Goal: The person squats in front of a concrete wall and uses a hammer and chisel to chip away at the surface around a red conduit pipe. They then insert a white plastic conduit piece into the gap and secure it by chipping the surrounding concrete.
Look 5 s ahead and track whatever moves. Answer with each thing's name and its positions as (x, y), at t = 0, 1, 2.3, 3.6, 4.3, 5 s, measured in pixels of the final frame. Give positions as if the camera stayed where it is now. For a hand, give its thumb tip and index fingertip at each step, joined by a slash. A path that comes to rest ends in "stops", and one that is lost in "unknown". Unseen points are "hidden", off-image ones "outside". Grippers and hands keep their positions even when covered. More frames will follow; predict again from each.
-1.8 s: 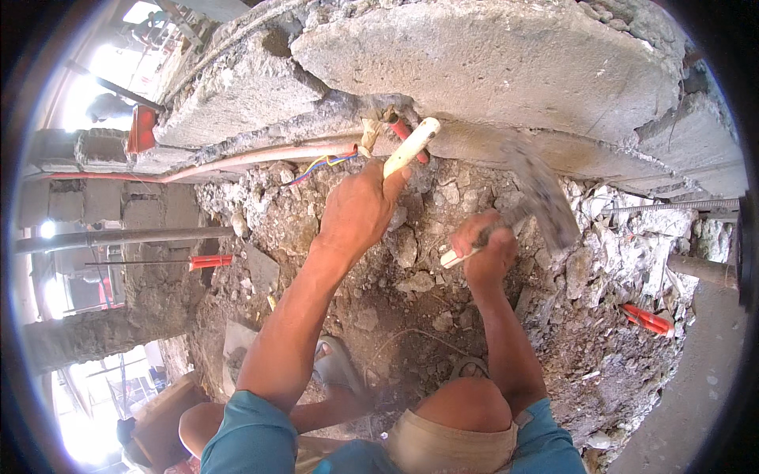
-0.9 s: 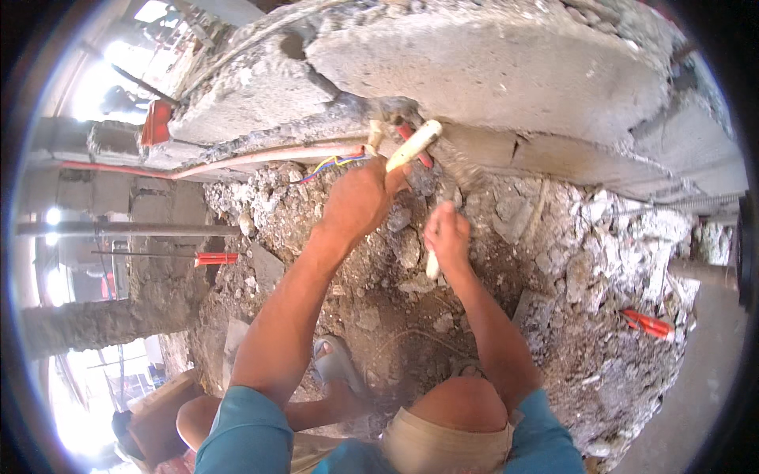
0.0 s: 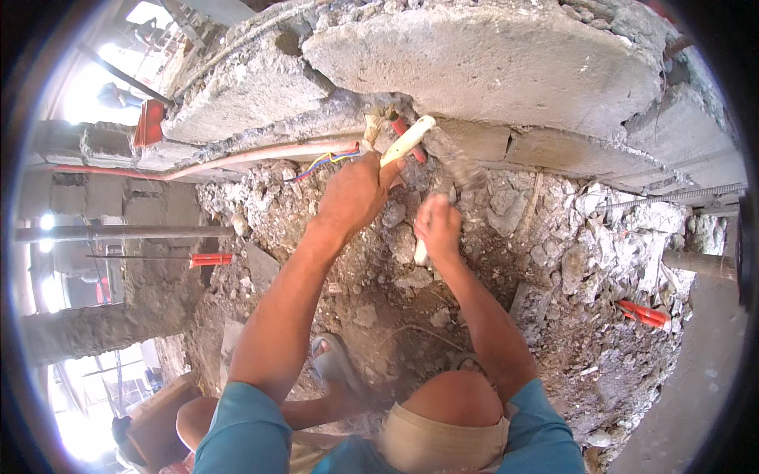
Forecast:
steel-headed hammer: (444, 185) (445, 215) (447, 277) (375, 179) (361, 239) (389, 173)
chisel with white plastic sleeve: (395, 153) (374, 169) (385, 179) (414, 167) (417, 163) (411, 155)
left hand: (399, 163)/(375, 176) (380, 179)/(364, 174) (378, 175)/(405, 181) (411, 162)/(419, 163) (416, 164)/(430, 172) (411, 160)/(425, 161)
right hand: (439, 196)/(425, 220) (441, 222)/(430, 250) (444, 305)/(484, 301) (375, 193)/(404, 184) (365, 242)/(389, 224) (396, 196)/(424, 184)

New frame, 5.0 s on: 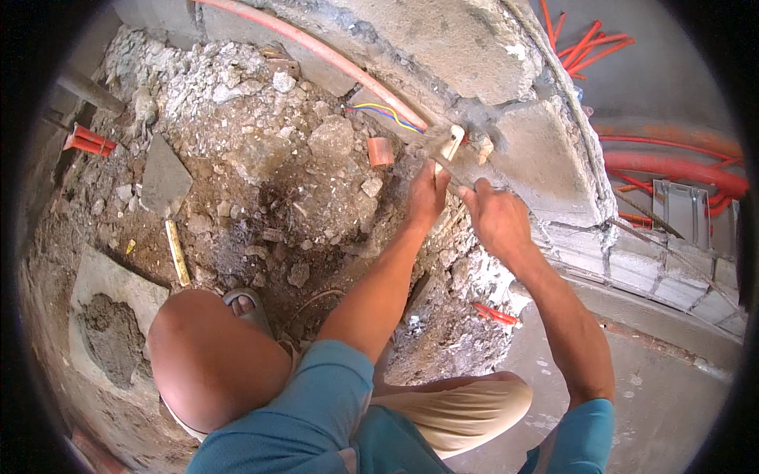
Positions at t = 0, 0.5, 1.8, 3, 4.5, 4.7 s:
steel-headed hammer: (458, 174) (410, 211) (439, 280) (453, 208) (451, 191) (428, 229)
chisel with white plastic sleeve: (444, 158) (435, 158) (422, 172) (440, 160) (445, 157) (437, 162)
left hand: (451, 165)/(445, 166) (443, 165)/(436, 165) (430, 174)/(423, 181) (441, 172)/(436, 170) (443, 172)/(439, 167) (442, 170)/(438, 164)
right hand: (460, 196)/(483, 201) (429, 224)/(452, 217) (439, 295)/(450, 309) (466, 226)/(486, 229) (460, 210)/(478, 213) (447, 226)/(468, 218)

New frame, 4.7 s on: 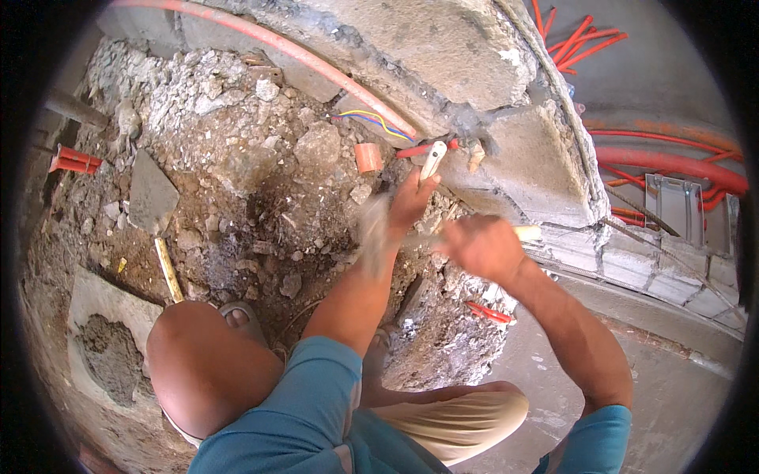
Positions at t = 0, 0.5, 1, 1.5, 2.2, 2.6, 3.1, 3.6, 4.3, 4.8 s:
steel-headed hammer: (421, 241) (428, 181) (409, 225) (377, 259) (459, 202) (401, 324) (432, 279) (431, 274) (448, 206) (451, 217)
chisel with white plastic sleeve: (429, 168) (418, 147) (428, 170) (426, 165) (442, 158) (419, 181) (414, 151) (417, 162) (426, 155) (431, 166)
left hand: (435, 177)/(430, 170) (429, 170)/(424, 162) (435, 175)/(428, 175) (436, 177)/(428, 179) (448, 182)/(439, 167) (417, 171)/(434, 185) (421, 158)/(418, 160) (424, 170)/(419, 170) (431, 177)/(428, 165) (441, 184)/(430, 175)
right hand: (440, 237)/(461, 229) (450, 209)/(468, 211) (427, 236)/(449, 232) (410, 261)/(434, 248) (464, 221)/(484, 225) (411, 342)/(428, 339) (435, 295)/(438, 318) (437, 291)/(447, 304) (456, 223)/(477, 223) (463, 230)/(483, 228)

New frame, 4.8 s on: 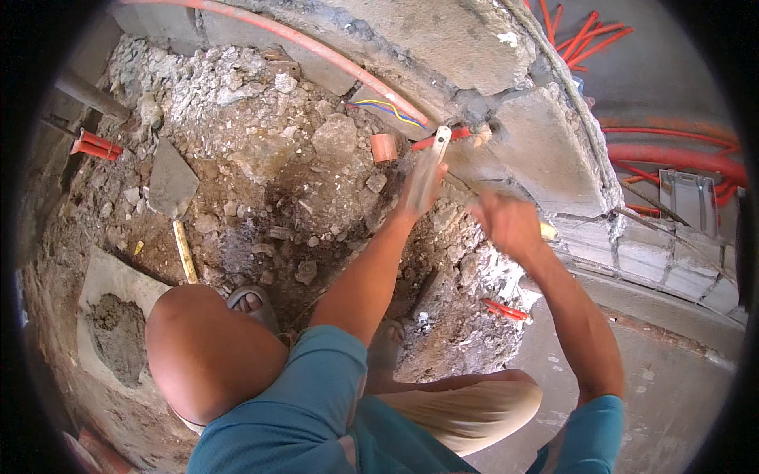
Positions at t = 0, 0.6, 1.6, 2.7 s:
steel-headed hammer: (458, 198) (444, 195) (423, 227) (453, 197)
right hand: (469, 210)/(490, 208) (460, 207)/(480, 205) (442, 237)/(465, 229) (464, 203)/(485, 203)

